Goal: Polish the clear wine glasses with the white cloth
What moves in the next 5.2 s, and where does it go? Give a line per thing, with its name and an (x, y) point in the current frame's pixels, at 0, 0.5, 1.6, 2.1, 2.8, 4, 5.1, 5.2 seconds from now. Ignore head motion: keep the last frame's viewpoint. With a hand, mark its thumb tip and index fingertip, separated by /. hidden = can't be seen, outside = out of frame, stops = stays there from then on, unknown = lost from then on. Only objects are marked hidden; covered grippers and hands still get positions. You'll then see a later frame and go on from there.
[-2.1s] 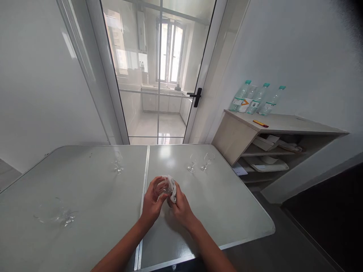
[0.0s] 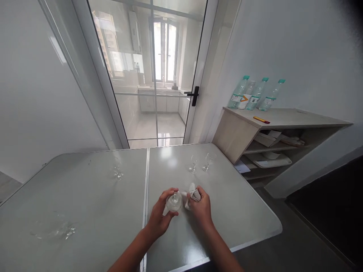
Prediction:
white cloth: (193, 194) (181, 223) (228, 199) (231, 216) (206, 220) (183, 210) (183, 224) (182, 218)
clear wine glass: (175, 201) (172, 201) (229, 183) (228, 179) stops
clear wine glass: (57, 228) (57, 228) (57, 228) (53, 236) (160, 184) (176, 211) (175, 222) (177, 218)
left hand: (175, 210)/(173, 193) (176, 202)/(171, 186) (68, 248)/outside (72, 226)/(42, 234) (165, 190)/(162, 177) (178, 223)/(179, 212) (178, 230)/(179, 226) (179, 228)/(182, 215)
right hand: (188, 194)/(191, 197) (188, 228)/(171, 210) (230, 199)/(223, 186) (223, 219)/(224, 219) (211, 216)/(207, 211) (186, 219)/(174, 212) (186, 235)/(176, 219) (186, 218)/(179, 206)

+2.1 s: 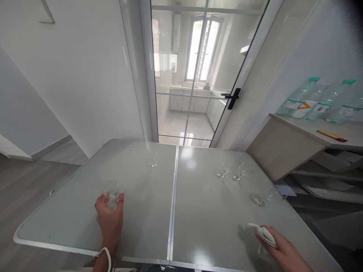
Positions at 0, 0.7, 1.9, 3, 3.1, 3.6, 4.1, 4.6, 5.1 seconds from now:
white cloth: (265, 236) (235, 230) (213, 212) (212, 225) (211, 218) (223, 220) (237, 212) (216, 203) (213, 212)
clear wine glass: (112, 197) (190, 181) (205, 211) (204, 220) (207, 217) (215, 215) (216, 206) (205, 207) (206, 214)
left hand: (122, 194)/(105, 193) (194, 187)/(192, 174) (206, 222)/(207, 212) (208, 228)/(207, 226) (209, 227)/(210, 216) (211, 225)/(211, 208) (212, 216)/(210, 198) (206, 209)/(204, 205) (205, 225)/(197, 210)
right hand: (256, 236)/(255, 237) (244, 228)/(237, 222) (215, 221)/(204, 210) (214, 235)/(205, 218) (215, 220)/(207, 206) (227, 205)/(221, 203) (248, 211)/(250, 208) (221, 201)/(218, 191) (207, 215)/(209, 218)

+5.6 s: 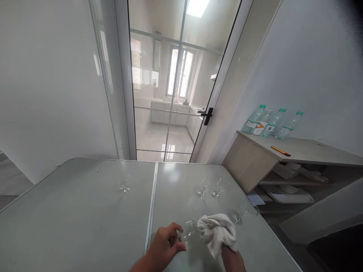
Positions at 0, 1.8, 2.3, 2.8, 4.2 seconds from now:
white cloth: (218, 232) (211, 221) (185, 228) (195, 226) (193, 254)
clear wine glass: (189, 233) (192, 224) (191, 223) (190, 222) (173, 222)
left hand: (187, 246)/(183, 235) (188, 232)/(186, 238) (184, 236)/(184, 240) (181, 233)/(181, 236) (182, 228)/(175, 212)
right hand: (212, 232)/(207, 224) (209, 222)/(206, 215) (183, 254)/(174, 229) (199, 214)/(184, 218) (196, 233)/(198, 232)

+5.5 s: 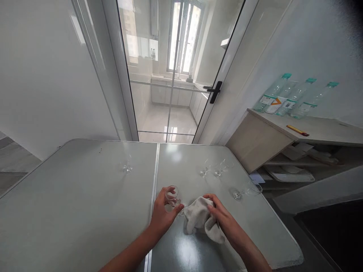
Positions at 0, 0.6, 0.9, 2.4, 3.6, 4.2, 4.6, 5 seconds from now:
white cloth: (202, 217) (210, 224) (203, 200) (180, 225) (198, 201) (211, 198) (208, 215) (218, 241)
clear wine glass: (172, 198) (174, 200) (179, 205) (178, 206) (187, 210) (189, 210) (180, 199) (185, 208)
left hand: (182, 204)/(175, 190) (182, 204)/(174, 189) (186, 212)/(179, 193) (183, 206)/(183, 195) (187, 221)/(183, 201) (189, 218)/(187, 201) (181, 208)/(175, 189) (189, 218)/(185, 194)
right hand: (209, 208)/(205, 203) (210, 208)/(208, 201) (202, 205)/(208, 212) (177, 219)/(176, 213) (197, 200)/(195, 198) (208, 209)/(205, 195) (205, 222)/(199, 210) (194, 239)/(185, 217)

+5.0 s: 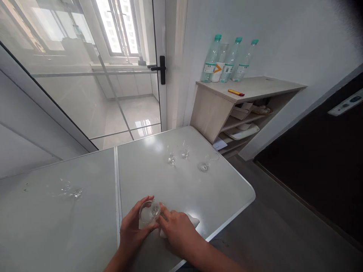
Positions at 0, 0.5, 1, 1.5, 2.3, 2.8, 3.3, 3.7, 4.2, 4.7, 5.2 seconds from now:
white cloth: (192, 222) (198, 218) (187, 187) (191, 215) (174, 222) (136, 191) (146, 210) (144, 206) (155, 217) (152, 225) (152, 217)
clear wine glass: (150, 212) (167, 197) (189, 169) stops
clear wine glass: (70, 190) (70, 190) (70, 190) (64, 203) (102, 194) (132, 196) (144, 205) (145, 203) (154, 212) (152, 226) (155, 211)
left hand: (156, 220)/(147, 198) (144, 213)/(139, 194) unknown
right hand: (169, 234)/(156, 217) (179, 222)/(166, 204) (195, 190)/(185, 174) (191, 220)/(193, 207) (176, 219)/(179, 215) (141, 197)/(145, 200) (142, 203)/(141, 181) (147, 203)/(142, 190) (154, 208)/(150, 189) (155, 234)/(140, 225) (157, 217)/(152, 197)

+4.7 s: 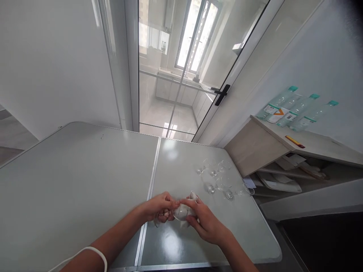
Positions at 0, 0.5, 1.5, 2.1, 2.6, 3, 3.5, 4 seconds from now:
white cloth: (187, 209) (186, 204) (181, 197) (190, 185) (180, 205) (184, 203) (183, 192) (167, 187)
clear wine glass: (180, 212) (183, 202) (174, 203) (179, 191) (178, 197) (174, 205) (176, 191) hidden
left hand: (181, 204)/(173, 216) (184, 210)/(179, 208) (176, 191)/(166, 206) (176, 195)/(175, 197) (175, 207)/(177, 191) (177, 196)/(172, 217) (179, 199)/(176, 188) (171, 185)/(174, 189)
right hand: (187, 218)/(178, 204) (191, 206)/(189, 188) (178, 210)/(173, 195) (197, 190)/(192, 175) (178, 199)/(178, 203) (185, 203)/(177, 200) (183, 188)/(181, 190) (167, 192)/(166, 174)

